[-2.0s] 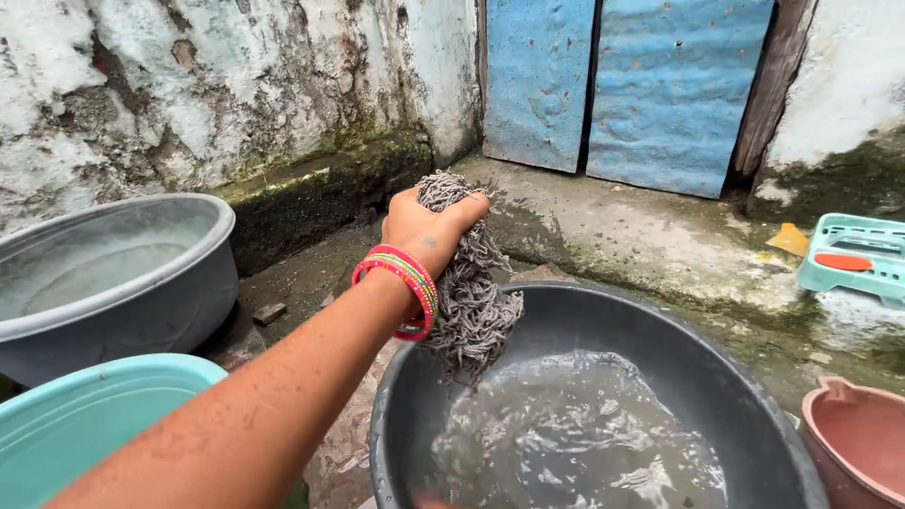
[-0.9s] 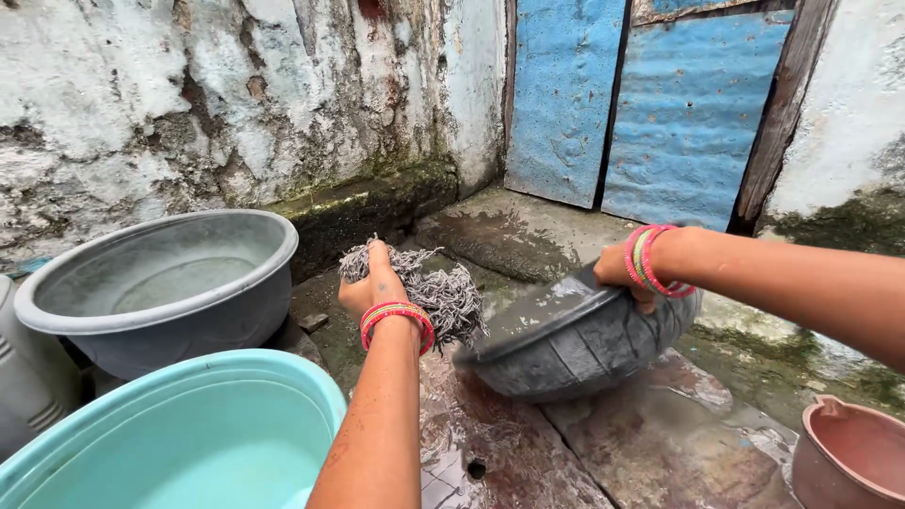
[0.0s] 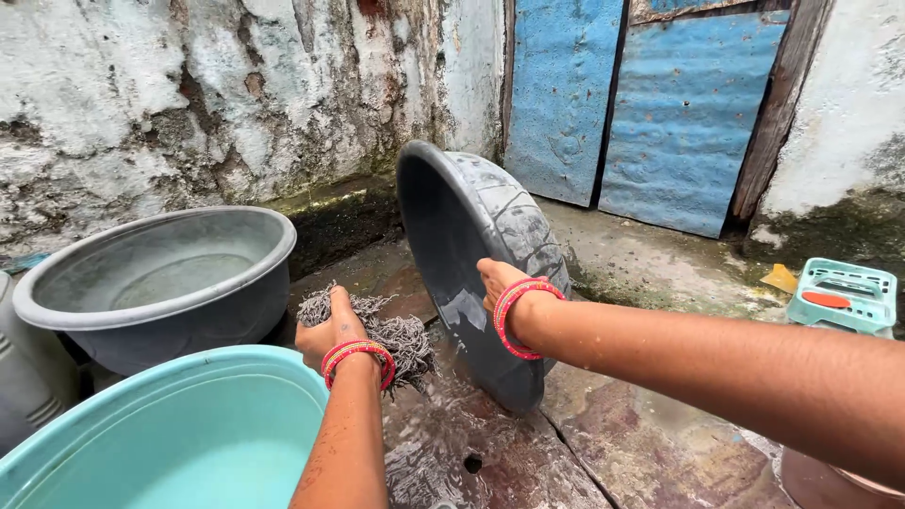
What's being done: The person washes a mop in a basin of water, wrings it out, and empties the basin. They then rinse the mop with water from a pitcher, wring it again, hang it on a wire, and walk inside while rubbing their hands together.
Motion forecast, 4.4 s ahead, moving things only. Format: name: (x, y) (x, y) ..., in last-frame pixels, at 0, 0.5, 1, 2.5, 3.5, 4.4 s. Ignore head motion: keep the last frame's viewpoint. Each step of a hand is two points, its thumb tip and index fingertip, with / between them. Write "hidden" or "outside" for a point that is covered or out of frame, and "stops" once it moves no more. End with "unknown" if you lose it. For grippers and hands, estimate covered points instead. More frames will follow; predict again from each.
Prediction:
grey shaggy mop cloth: (382, 335) (374, 315) (397, 323) (334, 334) (190, 425) (175, 332)
shallow black basin: (478, 271) (497, 306) (506, 369) (517, 379) stops
pink plastic pitcher: (834, 484) (834, 484) (834, 484) (389, 306) (253, 403) (201, 418)
left hand: (339, 288)/(327, 311) (329, 263)/(309, 283) (367, 262)/(352, 272) (334, 257)/(342, 273) (183, 336)/(197, 351) (180, 243)/(194, 256)
right hand: (526, 321)/(519, 302) (571, 326)/(566, 328) (575, 479)/(550, 411) (431, 295)/(436, 299) (356, 333)/(358, 331) (330, 348)/(335, 339)

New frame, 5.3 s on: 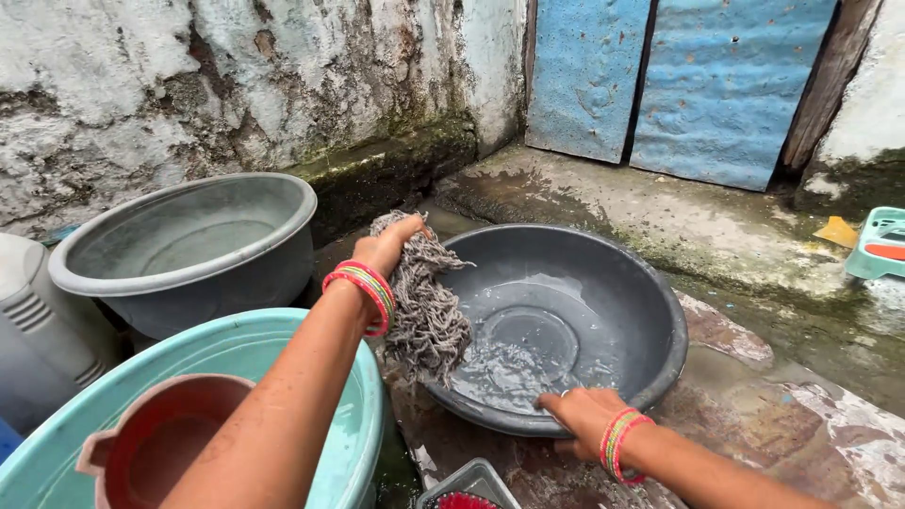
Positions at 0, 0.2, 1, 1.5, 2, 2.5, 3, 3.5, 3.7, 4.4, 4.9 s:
grey shaggy mop cloth: (421, 300) (418, 287) (381, 282) (427, 272) (416, 280) (406, 274) (404, 275) (389, 269) (393, 269) (352, 225) (365, 248)
shallow black basin: (544, 328) (542, 309) (550, 312) (573, 305) (581, 319) (585, 308) (528, 330) (586, 258) (647, 226) (538, 252) (419, 334)
left hand: (417, 227)/(406, 250) (411, 209)/(410, 232) (375, 208)/(371, 225) (406, 206)/(385, 235) (398, 205)/(376, 233) (389, 205)/(365, 230) (387, 204)/(363, 230) (364, 198)/(346, 225) (365, 195)/(329, 222) (305, 154)/(304, 185) (319, 180)/(309, 205)
right hand: (559, 453)/(537, 390) (567, 389)/(549, 374) (575, 391)/(555, 361) (582, 377)/(566, 357) (625, 415)/(590, 401) (580, 369)/(565, 342) (586, 427)/(563, 417) (583, 286)/(589, 258) (664, 207)/(662, 208) (647, 275)/(635, 307) (512, 369)/(495, 382)

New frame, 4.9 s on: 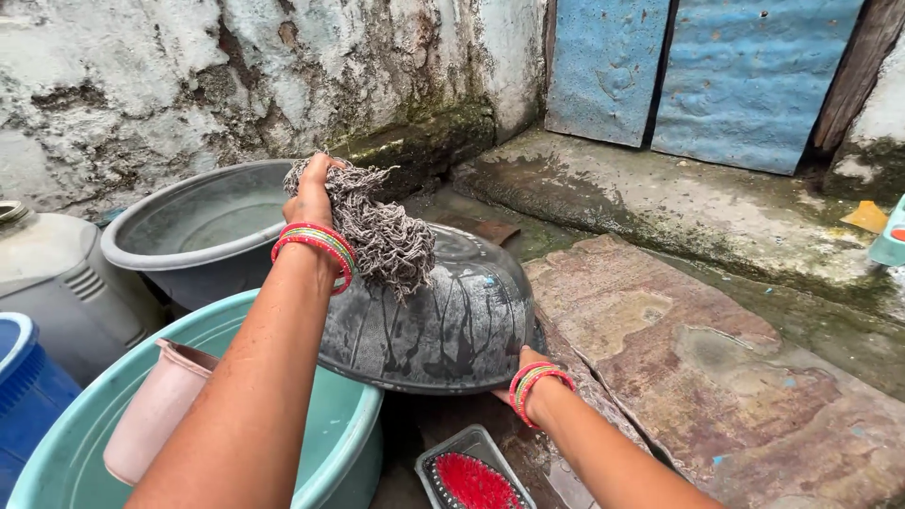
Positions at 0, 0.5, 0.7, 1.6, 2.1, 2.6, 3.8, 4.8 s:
grey shaggy mop cloth: (378, 226) (460, 206) (546, 219) (782, 236) outside outside hidden hidden
shallow black basin: (431, 311) (406, 309) (406, 309) (406, 309) (406, 309) hidden hidden hidden
left hand: (333, 161)/(326, 186) (439, 133)/(423, 154) (544, 144)/(535, 154) (827, 115)/(769, 130) outside outside unknown
right hand: (522, 347)/(505, 359) (585, 257)/(589, 267) (626, 187)/(574, 210) (790, 276)/(752, 287) outside outside unknown

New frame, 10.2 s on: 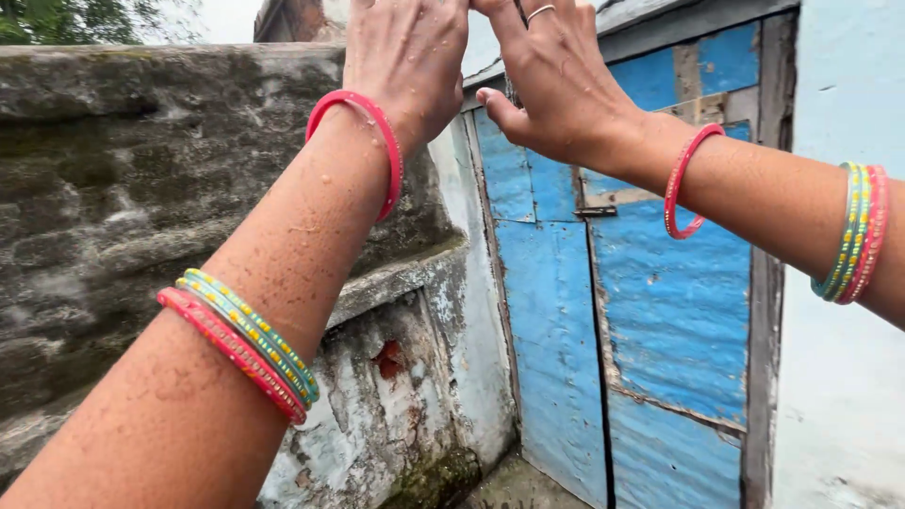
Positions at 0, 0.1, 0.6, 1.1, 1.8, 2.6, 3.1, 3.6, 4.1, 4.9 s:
left hand: (441, 70)/(444, 26) (485, 92)/(502, 29) outside unknown
right hand: (484, 94)/(475, 0) (533, 123)/(529, 33) outside unknown

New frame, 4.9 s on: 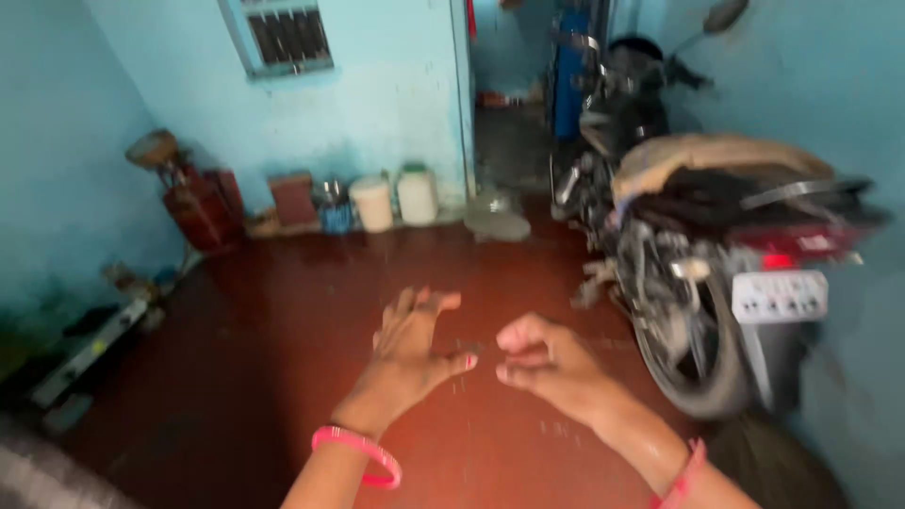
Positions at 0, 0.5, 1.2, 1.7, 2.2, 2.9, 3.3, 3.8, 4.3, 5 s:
left hand: (472, 366)/(453, 291) (464, 258)/(465, 252) (513, 247)/(491, 199) (494, 282)/(481, 258) (494, 291)/(483, 272) (439, 282)/(438, 277) (476, 264)/(477, 259) (506, 276)/(507, 271) (501, 260)/(514, 277) (472, 186)/(476, 195)
right hand: (502, 375)/(502, 348) (523, 280)/(542, 276) (520, 262)/(509, 233) (523, 262)/(544, 255) (521, 277)/(536, 271) (495, 294)/(505, 286) (525, 282)/(536, 274) (552, 287)/(560, 281) (551, 312)/(543, 308) (488, 206)/(486, 193)

